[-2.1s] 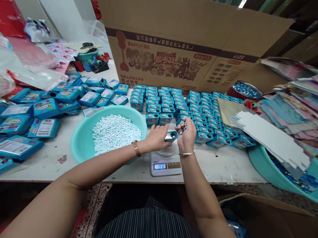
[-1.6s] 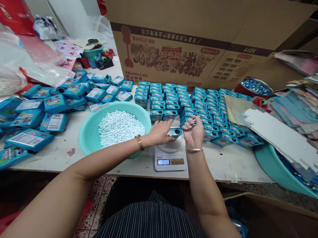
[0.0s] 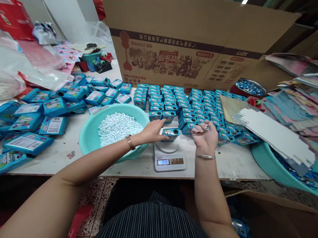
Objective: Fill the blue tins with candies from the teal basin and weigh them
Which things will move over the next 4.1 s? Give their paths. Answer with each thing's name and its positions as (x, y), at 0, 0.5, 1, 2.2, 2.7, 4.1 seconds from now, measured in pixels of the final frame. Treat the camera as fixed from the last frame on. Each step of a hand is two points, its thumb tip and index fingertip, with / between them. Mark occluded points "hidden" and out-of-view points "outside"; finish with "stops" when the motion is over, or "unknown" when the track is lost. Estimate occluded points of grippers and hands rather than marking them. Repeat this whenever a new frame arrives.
blue candy tin: (170, 134) (171, 134) (172, 134) (174, 133) (178, 119) (174, 121)
left hand: (169, 138)/(168, 122) (169, 135)/(170, 127) (159, 122)/(159, 122) (169, 139)/(173, 130) (175, 122)/(175, 117) (141, 108)/(140, 96)
right hand: (209, 119)/(207, 123) (218, 134)/(216, 140) (216, 136)/(214, 141) (218, 142)/(217, 145) (218, 142)/(217, 146) (183, 126)/(182, 130)

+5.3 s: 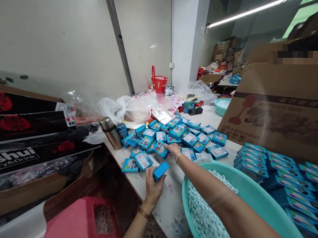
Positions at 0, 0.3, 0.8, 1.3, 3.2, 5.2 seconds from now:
blue candy tin: (160, 171) (157, 186) (204, 209) outside (216, 195) (217, 215)
blue candy tin: (161, 149) (188, 146) outside outside (219, 188) (219, 206)
left hand: (163, 173)/(158, 166) (163, 187)/(155, 176) (201, 202)/(215, 203) outside (213, 203)/(217, 180) (205, 214)/(216, 201)
right hand: (163, 142)/(166, 142) (186, 152)/(185, 145) outside unknown

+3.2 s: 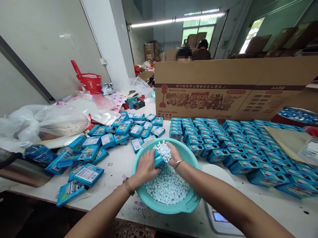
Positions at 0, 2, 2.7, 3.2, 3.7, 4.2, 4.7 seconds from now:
blue candy tin: (158, 162) (161, 174) (159, 160) (159, 159) (158, 159) (161, 163) (161, 165)
blue candy tin: (159, 155) (161, 167) (158, 153) (158, 151) (157, 151) (160, 154) (160, 155)
left hand: (157, 169)/(157, 151) (154, 179)/(160, 165) (161, 166)/(155, 150) (161, 166)/(156, 150) (161, 166)/(156, 150) (163, 168)/(156, 150) (163, 170)/(154, 150)

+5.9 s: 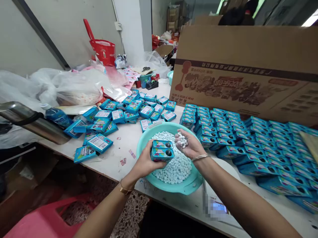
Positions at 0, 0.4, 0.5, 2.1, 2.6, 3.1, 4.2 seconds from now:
blue candy tin: (162, 155) (169, 154) (169, 154) (213, 169) (221, 193) (229, 215) (167, 190)
blue candy tin: (162, 145) (168, 145) (168, 145) (220, 156) (225, 165) (228, 170) (228, 170)
handful of white candies: (181, 140) (184, 139) (183, 141) (256, 162) (284, 197) (283, 195) (255, 158)
left hand: (167, 164)/(162, 144) (173, 164)/(169, 145) (173, 162)/(169, 144) (229, 189)/(207, 145) unknown
right hand: (176, 129)/(179, 132) (186, 125)/(187, 129) (185, 126)/(186, 130) (256, 145)/(259, 155) (285, 179)/(288, 189) (283, 180)/(291, 188) (274, 143)/(257, 153)

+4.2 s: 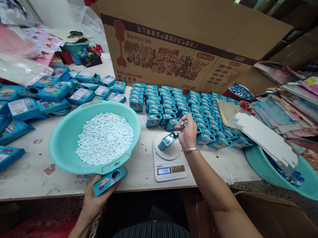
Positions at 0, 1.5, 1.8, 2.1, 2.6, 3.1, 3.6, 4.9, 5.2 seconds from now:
blue candy tin: (110, 180) (133, 164) stops
blue candy tin: (168, 141) (168, 141) (168, 141) (168, 141) (167, 139) (137, 122) (89, 120) (172, 142) (172, 142)
handful of white candies: (183, 125) (190, 130) hidden hidden hidden hidden hidden hidden hidden
left hand: (119, 182)/(112, 180) (139, 167)/(134, 158) (138, 166)/(133, 157) (134, 186)/(117, 171) (171, 146)/(165, 134) (132, 129)/(137, 118) (73, 129)/(94, 116) (152, 147)/(145, 120) (109, 175)/(100, 163)
right hand: (193, 110)/(184, 120) (191, 112)/(187, 125) (117, 124)/(116, 122) (185, 124)/(181, 125) (168, 142)/(166, 144) (148, 118)/(149, 121) (98, 121)/(103, 121) (200, 136)/(203, 141) (192, 133)/(194, 137)

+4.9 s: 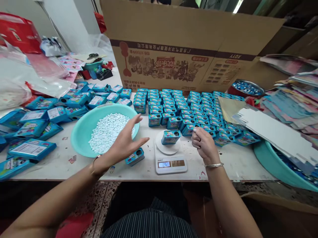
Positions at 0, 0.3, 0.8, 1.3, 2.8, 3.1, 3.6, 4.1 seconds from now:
left hand: (148, 137)/(142, 115) (114, 160)/(108, 150) (120, 168)/(117, 160) (119, 168)/(117, 160) (123, 168)/(121, 159) (125, 167)/(123, 159) (123, 168)/(120, 160) (128, 145)/(128, 135)
right hand: (193, 128)/(197, 133) (185, 126)/(188, 130) (178, 129)/(178, 131) (178, 131)/(178, 132) (200, 131)/(205, 129) (190, 128)/(192, 126) (174, 129)/(172, 127) (208, 134)/(212, 134)

